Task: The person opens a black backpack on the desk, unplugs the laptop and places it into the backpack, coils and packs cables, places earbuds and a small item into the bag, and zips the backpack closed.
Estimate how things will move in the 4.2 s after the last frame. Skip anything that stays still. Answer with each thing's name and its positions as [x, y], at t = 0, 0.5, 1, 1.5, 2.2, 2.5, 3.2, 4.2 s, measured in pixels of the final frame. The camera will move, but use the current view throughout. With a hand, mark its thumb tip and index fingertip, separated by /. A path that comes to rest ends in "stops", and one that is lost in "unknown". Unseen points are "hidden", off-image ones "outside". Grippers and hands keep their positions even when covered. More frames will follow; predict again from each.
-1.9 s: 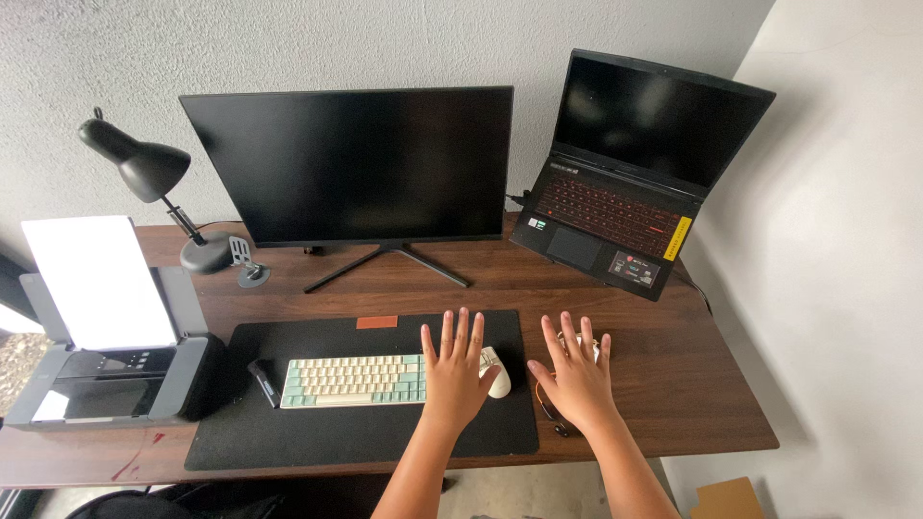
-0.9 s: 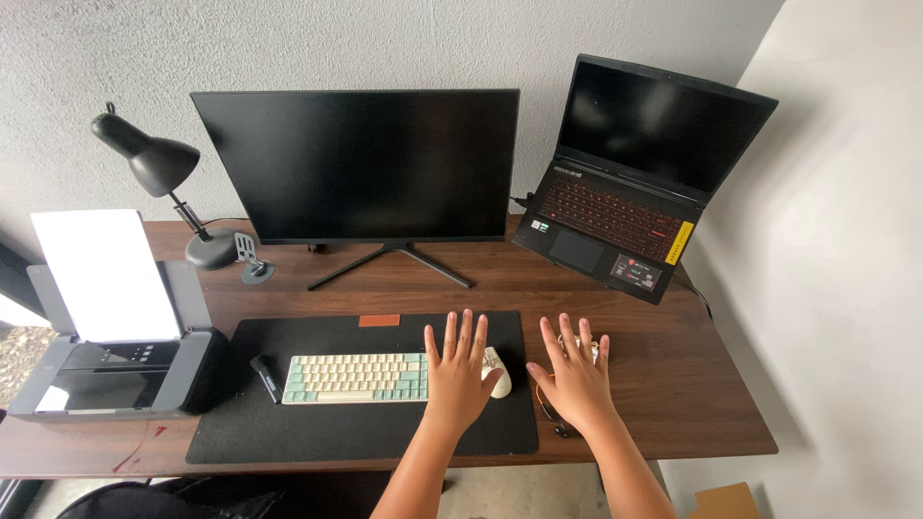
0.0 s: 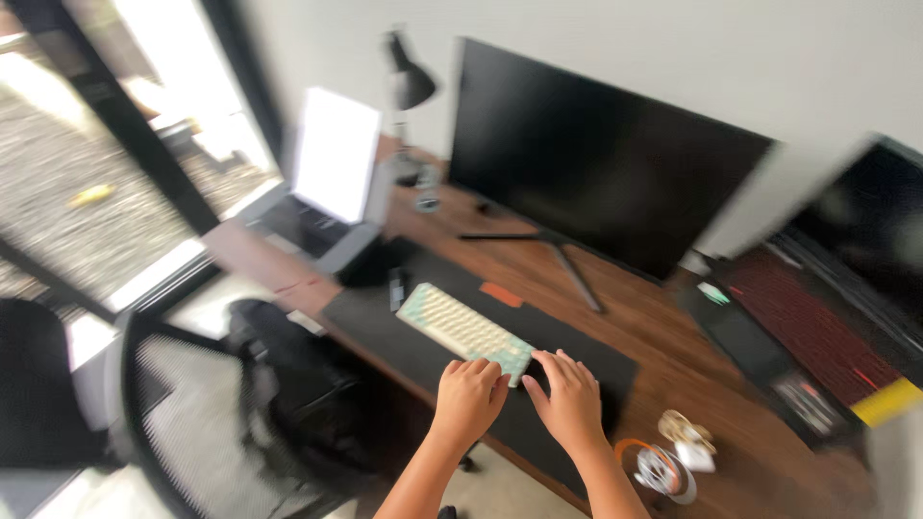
black backpack: [300, 396] [300, 396] [300, 384] [308, 312] [638, 317] [666, 308] [658, 303] [663, 285]
left hand: [507, 374]/[493, 386] [336, 381]/[304, 375] [283, 391]/[275, 392] [263, 308]/[253, 295] [615, 228]/[616, 220] [652, 221]/[650, 214] [597, 221]/[606, 211] [593, 246]/[591, 243]
right hand: [527, 379]/[538, 355] [395, 380]/[398, 353] [391, 383]/[392, 359] [449, 348]/[457, 324] [720, 353]/[725, 342] [734, 359]/[738, 350] [719, 354]/[722, 354] [613, 223]/[609, 223]

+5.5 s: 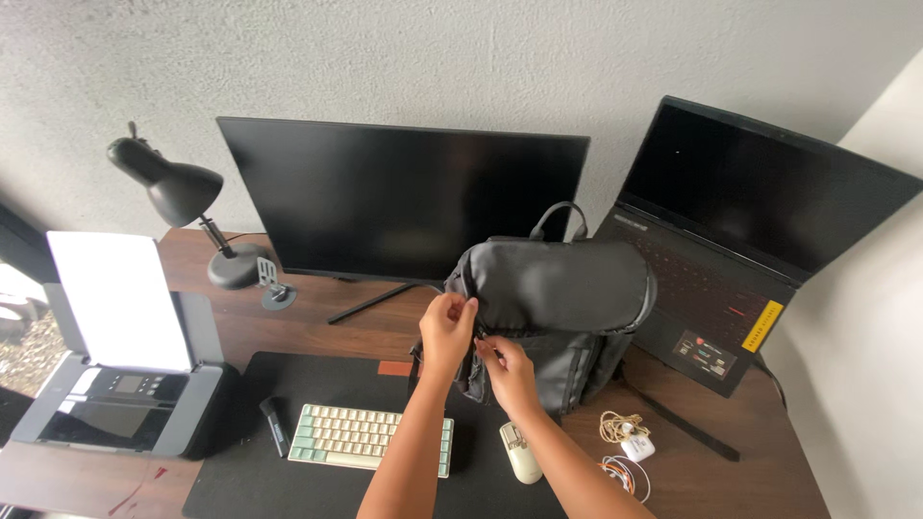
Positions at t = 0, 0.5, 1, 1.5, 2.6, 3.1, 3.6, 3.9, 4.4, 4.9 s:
black backpack: [545, 320] [543, 318] [545, 313] [533, 331] [536, 333] [530, 331] [536, 331] [535, 330] [534, 320] [540, 329]
left hand: [473, 299]/[466, 306] [450, 269]/[455, 278] [539, 326]/[530, 337] [538, 292]/[534, 315] [605, 327]/[596, 303] [600, 278]/[600, 245] [649, 327]/[666, 295] [656, 325]/[643, 316] [615, 290]/[633, 257] [469, 283]/[450, 284]
right hand: [481, 343]/[482, 342] [561, 359]/[563, 357] [561, 358]/[560, 359] [617, 351]/[631, 340] [644, 309]/[644, 314] [650, 313]/[648, 316] [652, 325]/[651, 327] [646, 332]/[642, 327] [635, 305]/[620, 295] [641, 283]/[636, 292]

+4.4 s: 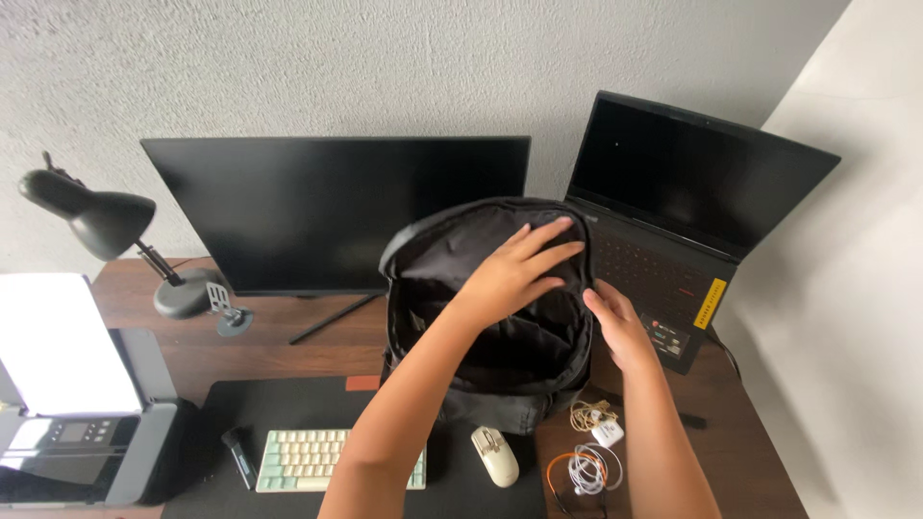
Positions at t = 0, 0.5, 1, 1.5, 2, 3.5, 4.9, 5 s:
black backpack: [490, 320] [498, 329] [504, 324] [500, 334] [507, 323] [497, 333] [444, 303] [444, 303]
left hand: [560, 284]/[574, 250] [421, 290]/[402, 293] [415, 268]/[418, 275] [401, 272]/[400, 277] [416, 285]/[391, 265] [409, 291]/[400, 281] [472, 283]/[460, 265] [495, 298]/[490, 287]
right hand: [586, 296]/[573, 288] [592, 275]/[590, 284] [600, 272]/[600, 284] [589, 281]/[599, 286] [524, 346]/[527, 329] [587, 254]/[579, 256] [576, 332]/[589, 308] [610, 339]/[617, 324]

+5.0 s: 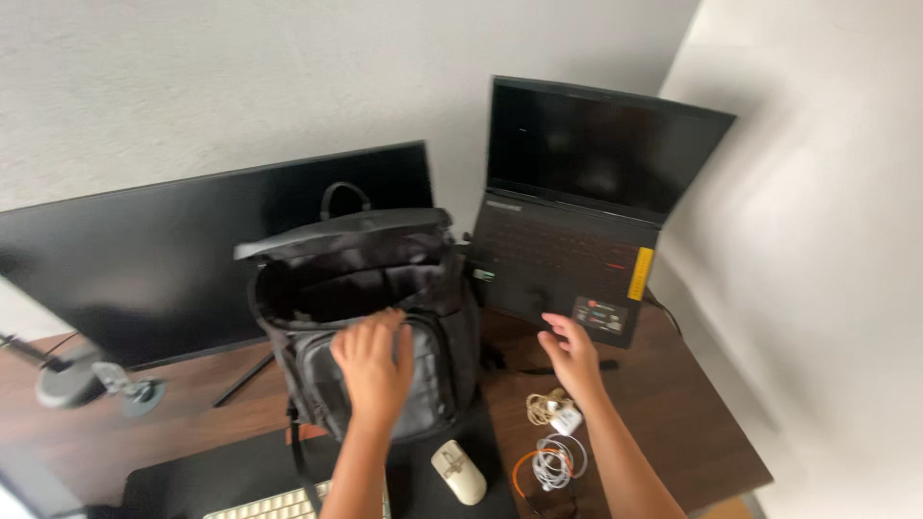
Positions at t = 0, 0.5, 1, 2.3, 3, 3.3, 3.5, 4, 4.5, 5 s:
left hand: [406, 329]/[398, 317] [501, 294]/[502, 291] [452, 268]/[443, 265] [462, 278]/[459, 269] [461, 276]/[458, 267] [457, 272]/[448, 265] [450, 265]/[443, 259] [450, 257]/[449, 261] stops
right hand: [542, 333]/[547, 315] [582, 292]/[583, 285] [472, 233]/[472, 229] [458, 241]/[460, 237] [445, 242]/[450, 237] [455, 244]/[459, 239] [454, 237]/[458, 236] [591, 274]/[603, 266] [607, 323]/[606, 313] [604, 322]/[604, 313]

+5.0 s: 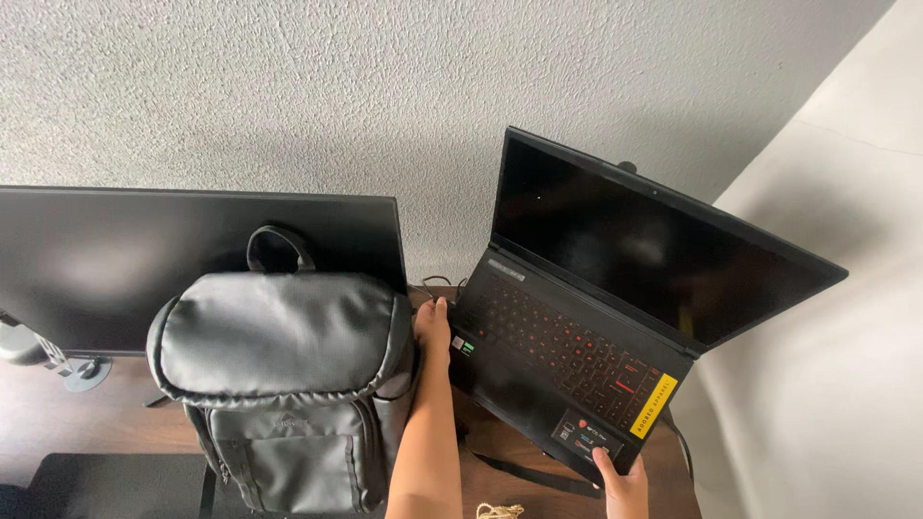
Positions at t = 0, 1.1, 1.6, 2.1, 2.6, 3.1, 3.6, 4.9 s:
black laptop with yellow sticker: [597, 298] [598, 303] [594, 301] [598, 302] [595, 297] [593, 298] [588, 298] outside
left hand: [441, 298]/[442, 302] [447, 300]/[444, 319] [442, 296]/[446, 313] [430, 277]/[438, 282] [435, 314]/[427, 308] [447, 320]/[450, 322] [444, 325]/[444, 323] outside
right hand: [597, 445]/[602, 429] [598, 446]/[601, 431] [599, 448]/[601, 432] [604, 448]/[610, 433] [602, 446]/[605, 438] [683, 398]/[692, 384] [675, 378]/[677, 362] outside

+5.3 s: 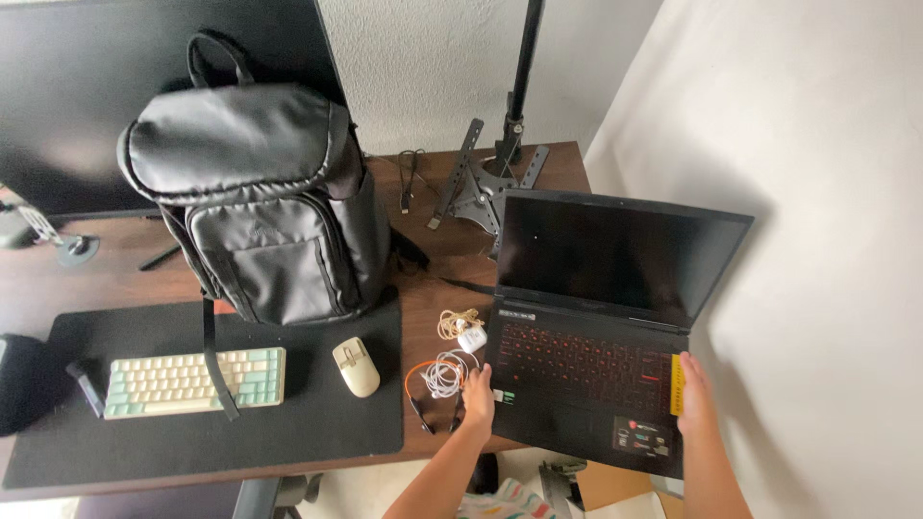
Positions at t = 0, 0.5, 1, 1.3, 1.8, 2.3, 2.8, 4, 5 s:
black laptop with yellow sticker: [596, 317] [593, 327] [585, 325] [582, 325] [593, 339] [591, 335] [585, 334] [591, 339] [569, 381]
left hand: [486, 365]/[483, 366] [479, 370]/[474, 368] [479, 368]/[467, 362] [480, 371]/[466, 361] [491, 392]/[469, 372] [488, 388]/[469, 369] [486, 385]/[469, 366] [479, 391]/[470, 370] [438, 357]/[458, 360]
right hand: [685, 351]/[676, 347] [674, 365]/[662, 360] [663, 359]/[657, 359] [652, 359]/[655, 362] [612, 275]/[639, 243] [521, 326]/[504, 309] [538, 331]/[522, 305] [650, 250]/[660, 224] [607, 405]/[611, 390]

